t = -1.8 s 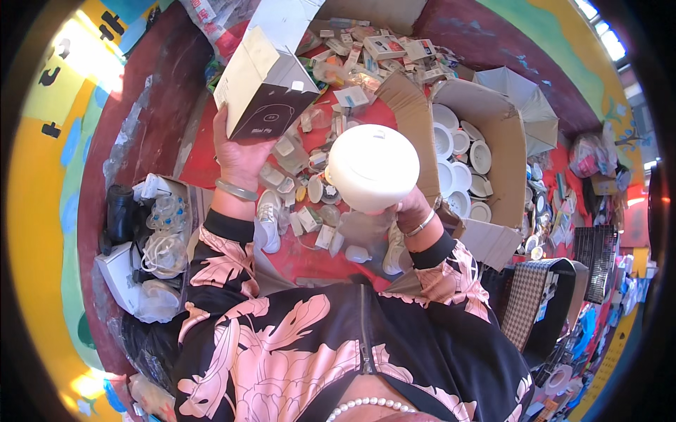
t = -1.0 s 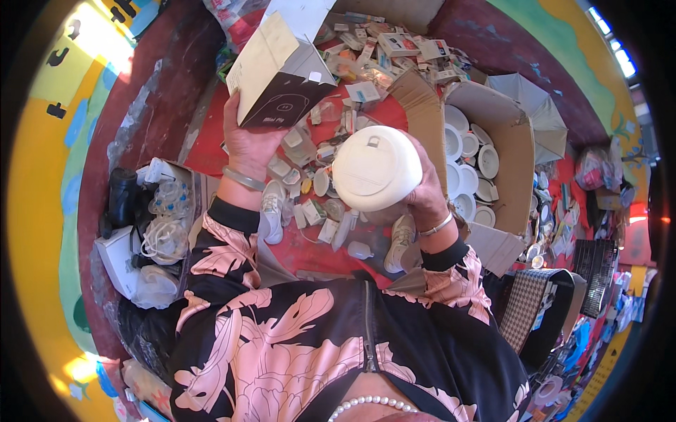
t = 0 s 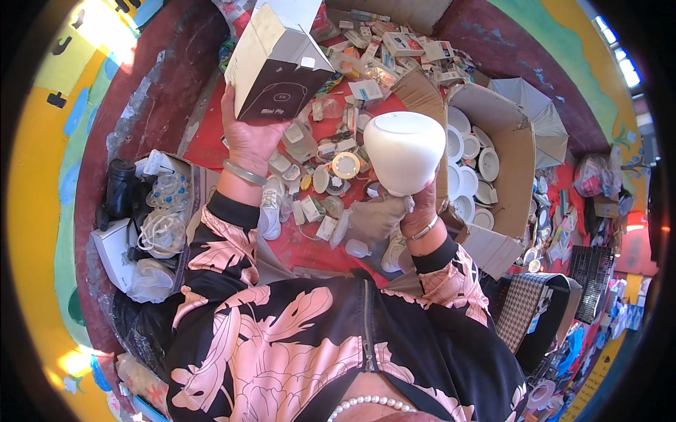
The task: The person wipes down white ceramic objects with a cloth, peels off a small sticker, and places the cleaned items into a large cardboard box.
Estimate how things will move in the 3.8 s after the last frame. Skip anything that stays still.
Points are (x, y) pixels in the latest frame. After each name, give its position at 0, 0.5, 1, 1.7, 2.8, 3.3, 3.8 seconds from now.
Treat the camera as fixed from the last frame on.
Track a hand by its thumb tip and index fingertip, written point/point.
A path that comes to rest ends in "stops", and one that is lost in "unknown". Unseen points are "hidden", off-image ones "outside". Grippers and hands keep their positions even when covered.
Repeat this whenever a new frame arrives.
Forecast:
white pig-shaped night light: (404, 152) (405, 139) (390, 141) (387, 141) (376, 139) (366, 143) (350, 152)
black and white Mini Pig box: (277, 65) (267, 72) (258, 58) (289, 82) (124, 185) (114, 216) (124, 223)
grey wiping cloth: (377, 216) (381, 199) (377, 204) (379, 204) (375, 205) (363, 204) (368, 218)
left hand: (227, 85)/(265, 67) (226, 89)/(258, 72) (217, 87)/(265, 61) (241, 94)/(266, 77) (115, 210)/(125, 188) (115, 231)/(103, 244) (269, 165)/(246, 104)
right hand: (442, 155)/(395, 141) (429, 141)/(401, 138) (419, 139)/(393, 134) (414, 141)/(390, 137) (401, 139)/(382, 136) (396, 145)/(369, 140) (386, 142)/(358, 142)

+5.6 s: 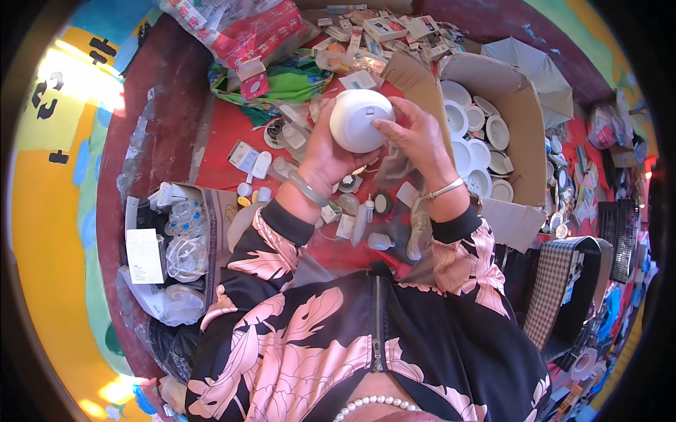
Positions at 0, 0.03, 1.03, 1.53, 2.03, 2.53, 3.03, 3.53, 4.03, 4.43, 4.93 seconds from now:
white pig-shaped night light: (361, 120) (364, 123) (360, 113) (359, 126) (356, 131) (353, 124) (352, 129) (350, 125) (359, 120) (352, 119) (365, 145)
grey wiping cloth: (394, 167) (399, 165) (388, 168) (392, 171) (400, 175) (396, 172) (398, 171) (403, 165) (402, 177) (393, 175) (411, 193)
small white battery cover: (368, 122) (370, 125) (374, 126) (377, 127) (387, 133) (389, 119) (398, 115) (402, 110) (392, 118) (382, 117) (391, 145)
left hand: (334, 101)/(365, 103) (336, 101)/(366, 104) (332, 108)/(351, 86) (326, 119)/(357, 99) (337, 133)/(351, 93) (337, 125)/(345, 92) (310, 113)/(347, 97) (312, 103)/(347, 92) (331, 121)/(349, 92) (327, 124)/(342, 91) (343, 137)/(367, 107)
right hand: (377, 124)/(388, 98) (379, 125)/(389, 99) (396, 132)/(393, 90) (392, 139)/(395, 98) (386, 159)/(392, 96) (402, 143)/(398, 109) (425, 116)/(414, 110) (428, 115)/(420, 108) (410, 133)/(416, 124) (386, 143)/(400, 115) (383, 170)/(385, 108)

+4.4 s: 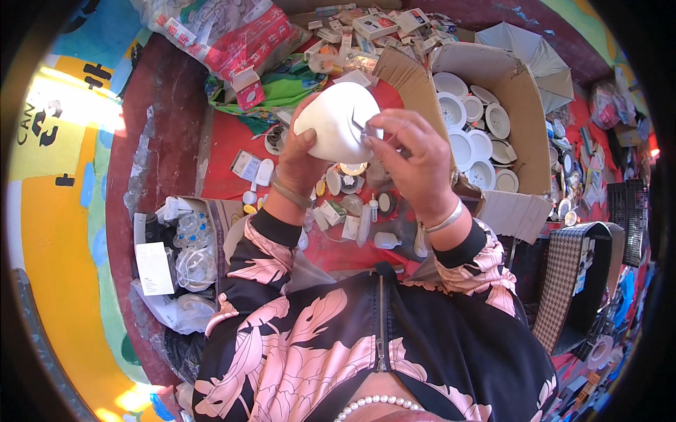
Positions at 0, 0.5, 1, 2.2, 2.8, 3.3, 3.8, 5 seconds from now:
white pig-shaped night light: (337, 123) (351, 148) (347, 138) (360, 121) (350, 134) (343, 134) (325, 119) (354, 128)
grey wiping cloth: (379, 176) (401, 193) (382, 193) (365, 179) (371, 192) (371, 184) (375, 184) (363, 205)
small white battery cover: (363, 118) (377, 146) hidden hidden hidden hidden (339, 115) hidden
left hand: (310, 132)/(326, 96) (325, 143)/(351, 110) (353, 174)/(307, 91) (345, 165)/(329, 97) (351, 145)/(332, 106) (314, 118)/(336, 104) (295, 108)/(322, 96) (349, 167)/(324, 91)
right hand: (370, 144)/(381, 114) (369, 172)/(370, 108) (392, 147)/(360, 119) (375, 149)/(380, 94) (362, 170)/(374, 98) (349, 175)/(377, 91) (363, 160)/(384, 91) (409, 114)/(354, 132)

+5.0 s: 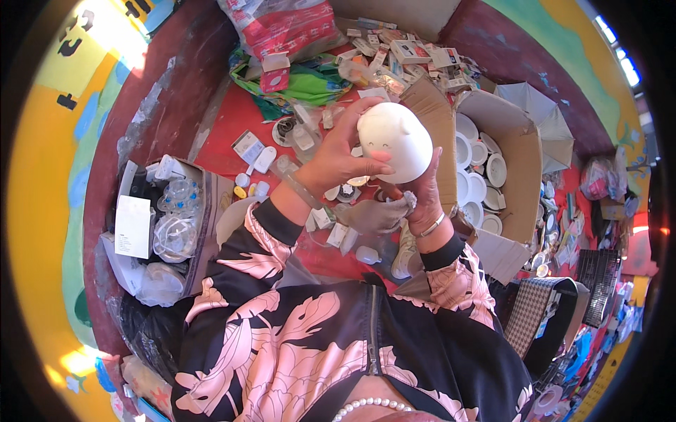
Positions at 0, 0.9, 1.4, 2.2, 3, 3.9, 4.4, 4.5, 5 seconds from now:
white pig-shaped night light: (395, 142) (389, 132) (206, 167) (137, 258) (137, 248) (151, 238) stops
grey wiping cloth: (378, 214) (385, 208) (392, 217) (408, 237) (402, 242) (390, 255) (402, 194) (388, 171) (458, 167)
left hand: (388, 175)/(383, 101) (382, 163)/(382, 103) (206, 197)/(196, 143) (149, 258)/(130, 272) (146, 246)/(122, 248) (164, 251)/(140, 243) (180, 189)/(180, 183) (225, 153)/(226, 150) (335, 178)/(337, 180)
right hand: (442, 145)/(387, 145) (411, 140)/(387, 149) (417, 155)/(395, 167) (424, 185)/(409, 191) (412, 195)/(403, 199) (397, 217)/(389, 215) (415, 183)/(407, 181) (430, 159)/(420, 156) (492, 146)/(473, 138)

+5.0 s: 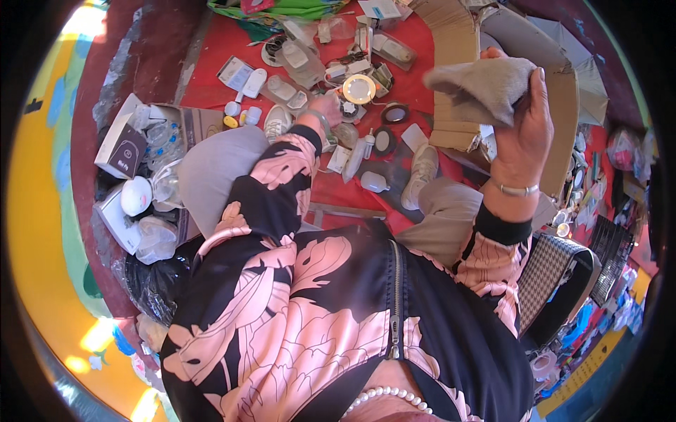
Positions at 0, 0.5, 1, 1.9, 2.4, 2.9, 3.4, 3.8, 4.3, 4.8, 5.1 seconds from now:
grey wiping cloth: (486, 89) (481, 128) (489, 114) (492, 78) (491, 66) (360, 10) (436, 49) (383, 12) (371, 24) (360, 28) (412, 14)
round white downlight with orange clips: (323, 105) (319, 102) (315, 100) (258, 17) (328, 16) (337, 21) (364, 33) (362, 33) (339, 17) (348, 18) (379, 46)
left hand: (334, 97)/(338, 99) (319, 113)/(324, 118) (311, 104)/(310, 99) (205, 30)/outside outside outside (325, 3)/outside (346, 7)/(394, 7) outside outside (340, 7)/(392, 8)
right hand: (534, 71)/(507, 54) (537, 101)/(526, 93) (538, 97)/(526, 87) (536, 75)/(530, 64) (544, 70)/(521, 43) (350, 34)/outside (479, 32)/(459, 21) (365, 36)/(396, 1) (338, 56)/(343, 23) (343, 59)/(350, 21) (399, 27)/(417, 0)

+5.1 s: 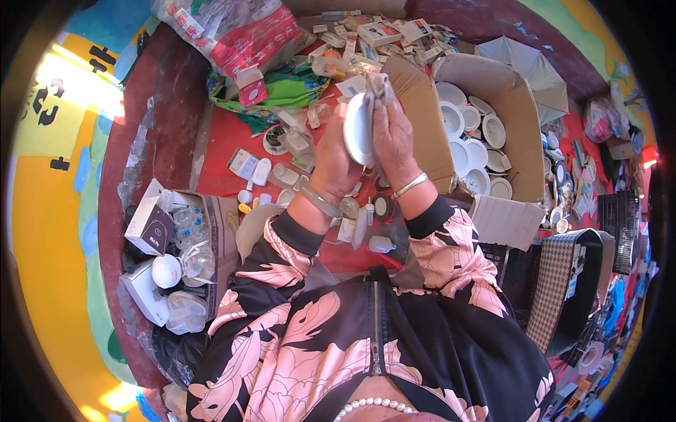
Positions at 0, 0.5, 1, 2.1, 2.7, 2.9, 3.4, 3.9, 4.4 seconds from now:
grey wiping cloth: (377, 97) (354, 110) (409, 132) (340, 102) (407, 125) (352, 141) (389, 145) (384, 151) (395, 152)
round white downlight with orange clips: (359, 129) (341, 123) (370, 130) (326, 117) (311, 112) (317, 111) (374, 103) (359, 114) (368, 141)
left hand: (327, 104)/(363, 96) (363, 127)/(357, 104) (337, 106)/(371, 101) (296, 102)/(331, 96) (278, 101)/(302, 95) (292, 102)/(322, 98) (341, 104)/(349, 111) (361, 121)/(359, 99) (370, 150)/(372, 126)
right hand: (370, 110)/(379, 84) (340, 136)/(343, 100) (431, 85)/(423, 81) (337, 151)/(320, 129) (424, 97)/(408, 92) (375, 129)/(363, 108) (400, 105)/(394, 92) (395, 113)/(384, 104) (391, 128)/(379, 119)

